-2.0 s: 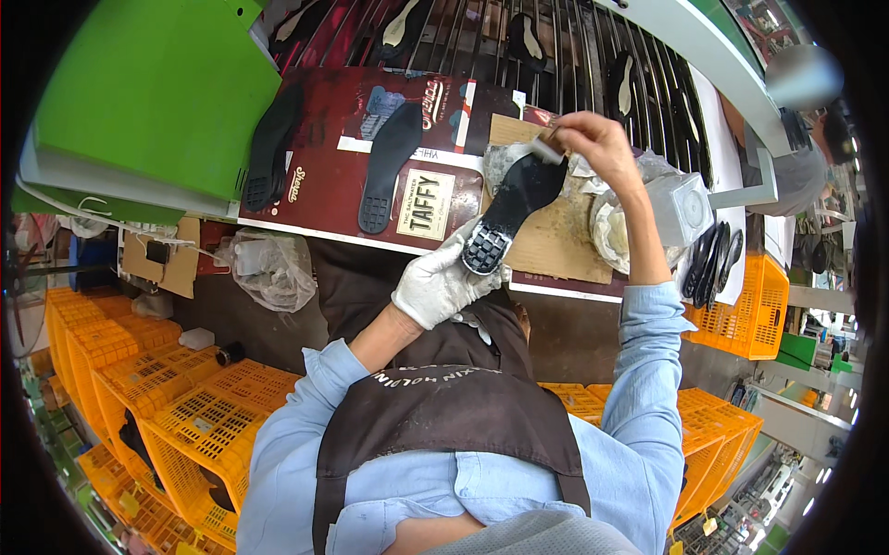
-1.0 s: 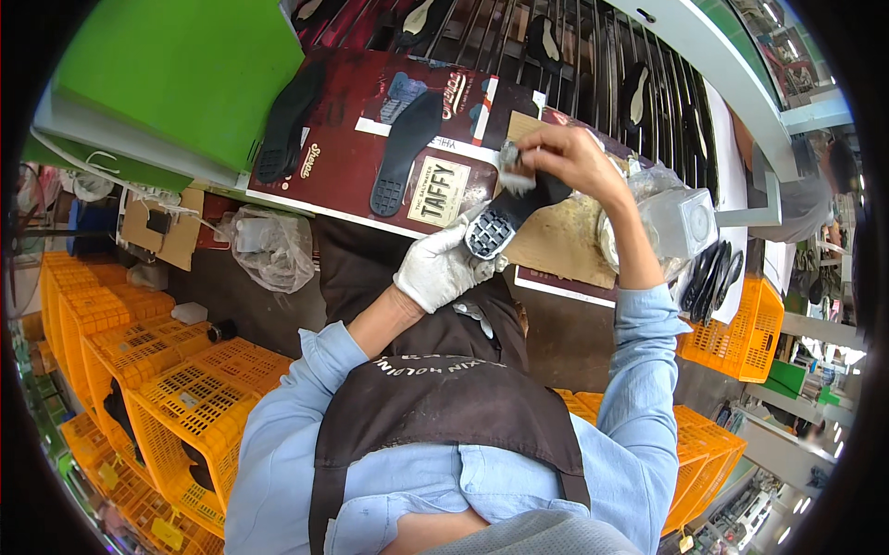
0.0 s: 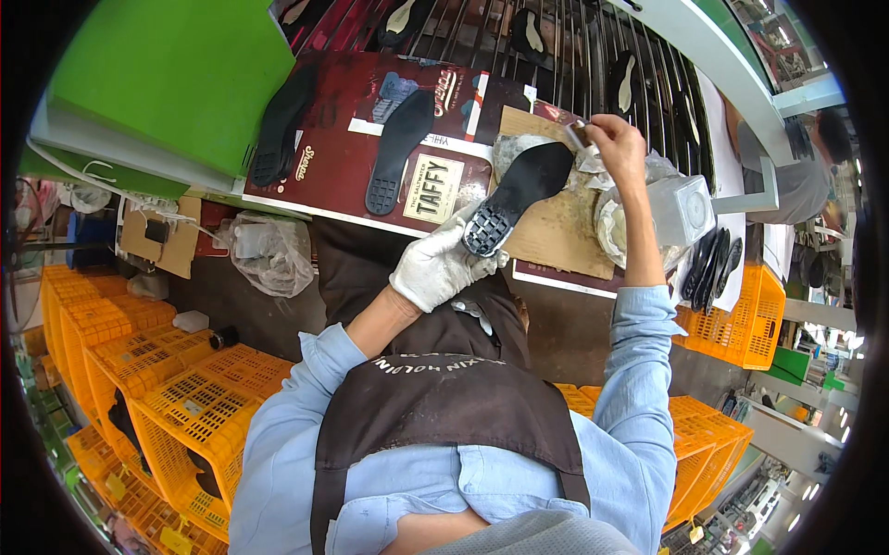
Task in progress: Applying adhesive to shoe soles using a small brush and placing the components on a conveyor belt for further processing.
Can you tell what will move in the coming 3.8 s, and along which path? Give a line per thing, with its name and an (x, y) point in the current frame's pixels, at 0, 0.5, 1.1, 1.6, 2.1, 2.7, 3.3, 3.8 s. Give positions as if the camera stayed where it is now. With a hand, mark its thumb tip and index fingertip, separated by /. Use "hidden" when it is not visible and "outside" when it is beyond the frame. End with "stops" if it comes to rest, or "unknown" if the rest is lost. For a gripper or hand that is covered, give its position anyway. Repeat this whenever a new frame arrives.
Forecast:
small adhesive brush: (581, 133) (563, 167) (552, 180) (625, 201) (610, 244) (594, 243) (611, 231) (648, 227)
black shoe sole: (515, 196) (517, 200) (521, 202) (504, 191) outside outside hidden hidden
left hand: (453, 221)/(486, 202) (483, 258)/(495, 207) (493, 266)/(499, 212) (455, 260)/(475, 196) (749, 24)/(735, 4) (510, 125)/(510, 113) (414, 191)/(383, 148) (404, 195)/(372, 155)
right hand: (588, 128)/(590, 121) (583, 156)/(583, 147) (574, 176)/(574, 166) (634, 210)/(647, 198) (618, 252)/(632, 239) (601, 250)/(613, 237) (608, 246)/(619, 226) (651, 233)/(661, 224)

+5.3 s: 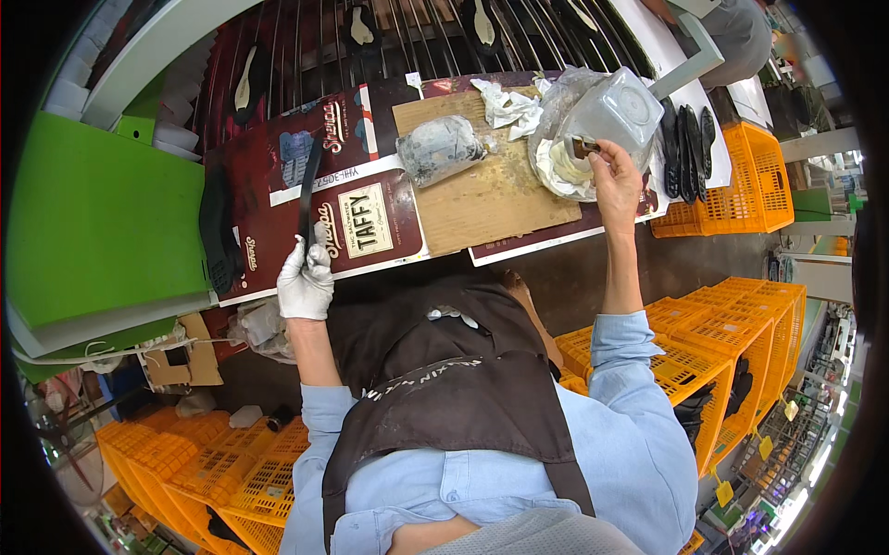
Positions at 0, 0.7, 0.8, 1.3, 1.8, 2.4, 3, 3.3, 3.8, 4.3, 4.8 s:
small adhesive brush: (581, 146) (517, 130) (485, 129) (457, 202) (492, 135) (476, 122) (454, 114) (437, 130) (428, 184) (410, 168) (428, 164)
black shoe sole: (308, 197) (437, 191) (437, 195) (432, 195) (434, 195) (430, 195) (418, 199) (415, 204) (402, 229) (387, 228) (378, 221)
left hand: (295, 241)/(310, 225) (460, 254)/(459, 224) (462, 261)/(461, 226) (461, 263)/(460, 224) (464, 265)/(464, 225) (455, 267)/(457, 227) (441, 271)/(442, 226) (438, 268)/(440, 225) (430, 264)/(434, 222) stops
right hand: (592, 156)/(595, 143) (533, 133)/(532, 116) (505, 135)/(503, 117) (476, 196)/(468, 179) (504, 126)/(507, 112) (493, 99)/(492, 88) (463, 97)/(459, 90) (445, 110)/(437, 105) (430, 158)/(420, 152) (414, 169)/(405, 158) (451, 166)/(440, 153)

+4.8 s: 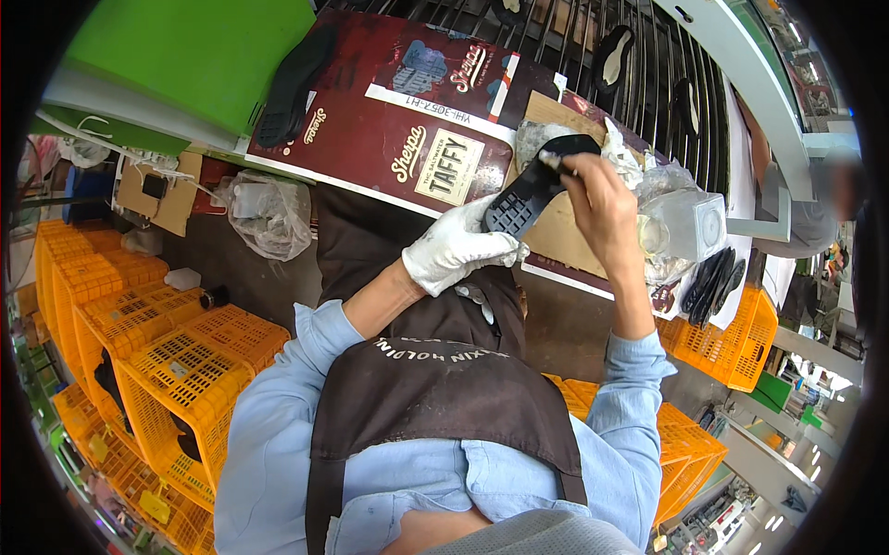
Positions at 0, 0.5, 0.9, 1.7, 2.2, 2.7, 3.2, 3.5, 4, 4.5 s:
small adhesive brush: (554, 162) (540, 204) (537, 222) (539, 218) (509, 265) (540, 224) (576, 184) (588, 170) (618, 139) (575, 150)
black shoe sole: (535, 186) (542, 185) (548, 187) (560, 189) (559, 189) (561, 187) (556, 190) (556, 189) (549, 191) (539, 192)
left hand: (512, 242)/(522, 212) (472, 194)/(522, 199) (468, 183)/(534, 200) (480, 183)/(549, 210) (480, 181)/(553, 213) (495, 197)/(541, 216) (512, 212)/(538, 206) (507, 212)/(533, 205) (496, 211)/(524, 202) (483, 205)/(513, 194)
right hand: (570, 177)/(572, 162) (555, 229)/(558, 214) (550, 249)/(556, 231) (542, 246)/(549, 230) (527, 273)/(536, 258) (562, 231)/(567, 216) (601, 182)/(606, 169) (615, 168)/(618, 159) (626, 144)/(630, 136) (601, 131)/(598, 121)

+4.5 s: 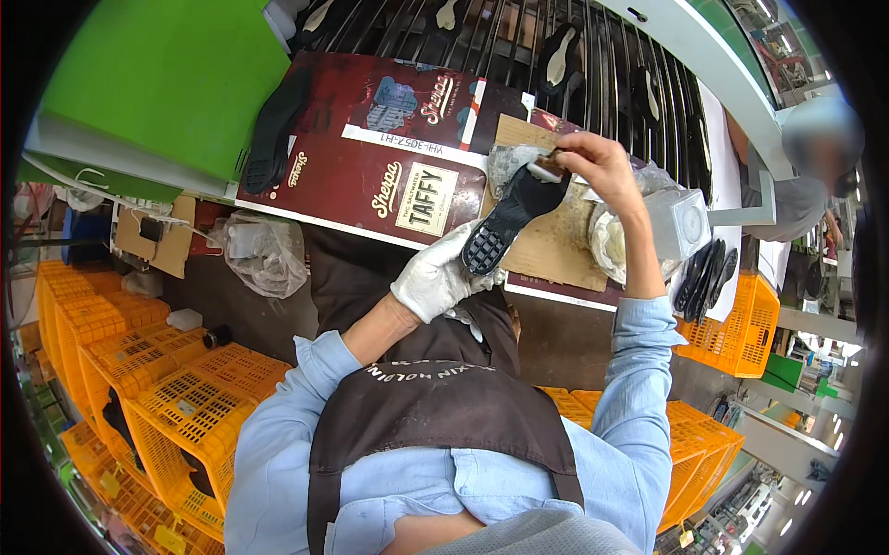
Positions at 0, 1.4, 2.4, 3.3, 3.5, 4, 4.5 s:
small adhesive brush: (547, 168) (546, 142) (571, 164) (557, 132) (540, 172) (506, 244) (489, 298)
left hand: (459, 233)/(489, 219) (447, 223)/(478, 214) (449, 227)/(479, 218) (443, 223)/(477, 210) (450, 238)/(480, 209) (459, 242)/(486, 207) (460, 246)/(484, 205)
right hand: (570, 145)/(567, 135) (552, 138)/(546, 126) (590, 156)/(592, 150) (569, 133)/(572, 116) (558, 185)/(559, 166) (527, 263)/(528, 248) (510, 304)/(518, 288)

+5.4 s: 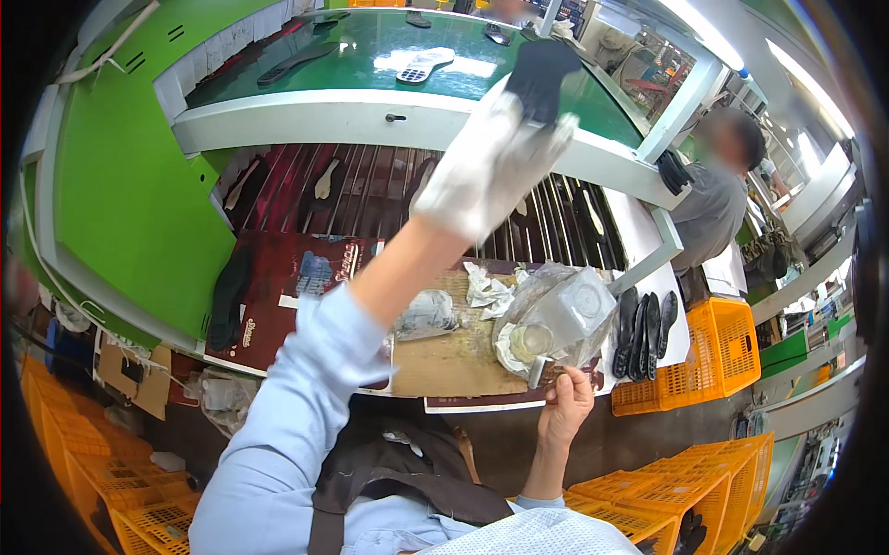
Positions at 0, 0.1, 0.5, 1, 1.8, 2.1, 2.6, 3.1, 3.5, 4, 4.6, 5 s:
small adhesive brush: (543, 373) (547, 375) (526, 376) (511, 376) (500, 362) (536, 340) (541, 334) (548, 334) (542, 338) (541, 327) (437, 304) (422, 366)
black shoe sole: (228, 296) (228, 296) (228, 296) (228, 293) (230, 289) (228, 295) (212, 276) (280, 317) (286, 323) (372, 322) (423, 348) (426, 345)
left hand: (503, 112)/(525, 95) (561, 98)/(578, 106) (506, 110)/(499, 86) (438, 76)/(423, 61) (249, 321)/(221, 307) (234, 334)/(208, 320) (223, 319)/(205, 307) (266, 348)/(259, 337) (269, 348)/(286, 343) (359, 373)/(368, 365) (419, 405)/(430, 386) (418, 405)/(428, 384)
right hand: (561, 376)/(566, 367) (564, 379)/(567, 371) (543, 380)/(548, 373) (526, 379)/(531, 368) (512, 362)/(516, 347) (542, 350)/(547, 329) (547, 336)/(552, 325) (554, 338)/(559, 326) (550, 343)/(554, 330) (546, 334)/(552, 322) (451, 316)/(448, 302) (443, 356)/(439, 342)

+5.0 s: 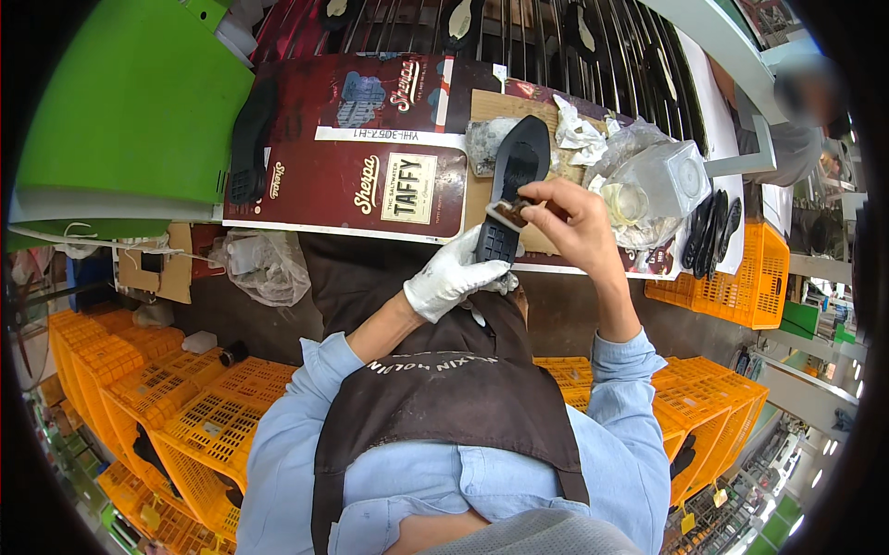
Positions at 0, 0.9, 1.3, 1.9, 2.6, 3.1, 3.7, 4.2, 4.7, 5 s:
small adhesive brush: (508, 214) (572, 131) (543, 129) (523, 135) (487, 163) (481, 208) (504, 161) (494, 213) (486, 257) (487, 256)
black shoe sole: (513, 187) (510, 189) (506, 190) (499, 196) (490, 209) (482, 212) (485, 193) (494, 191) (498, 192) (502, 190)
left hand: (502, 264)/(509, 236) (500, 264)/(507, 237) (495, 263)/(504, 234) (484, 263)/(493, 227) (480, 257)/(493, 223) (484, 265)/(490, 224) (482, 263)/(489, 226) (434, 210)/(489, 208) (425, 203)/(500, 208) (428, 203)/(504, 211)
right hand: (535, 204)/(533, 186) (570, 131)/(572, 119) (561, 120)/(561, 109) (538, 116)/(533, 108) (504, 143)/(495, 132) (490, 183)/(478, 171) (522, 170)/(516, 150) (517, 230)/(513, 215) (506, 277)/(503, 264) (507, 279)/(505, 265)

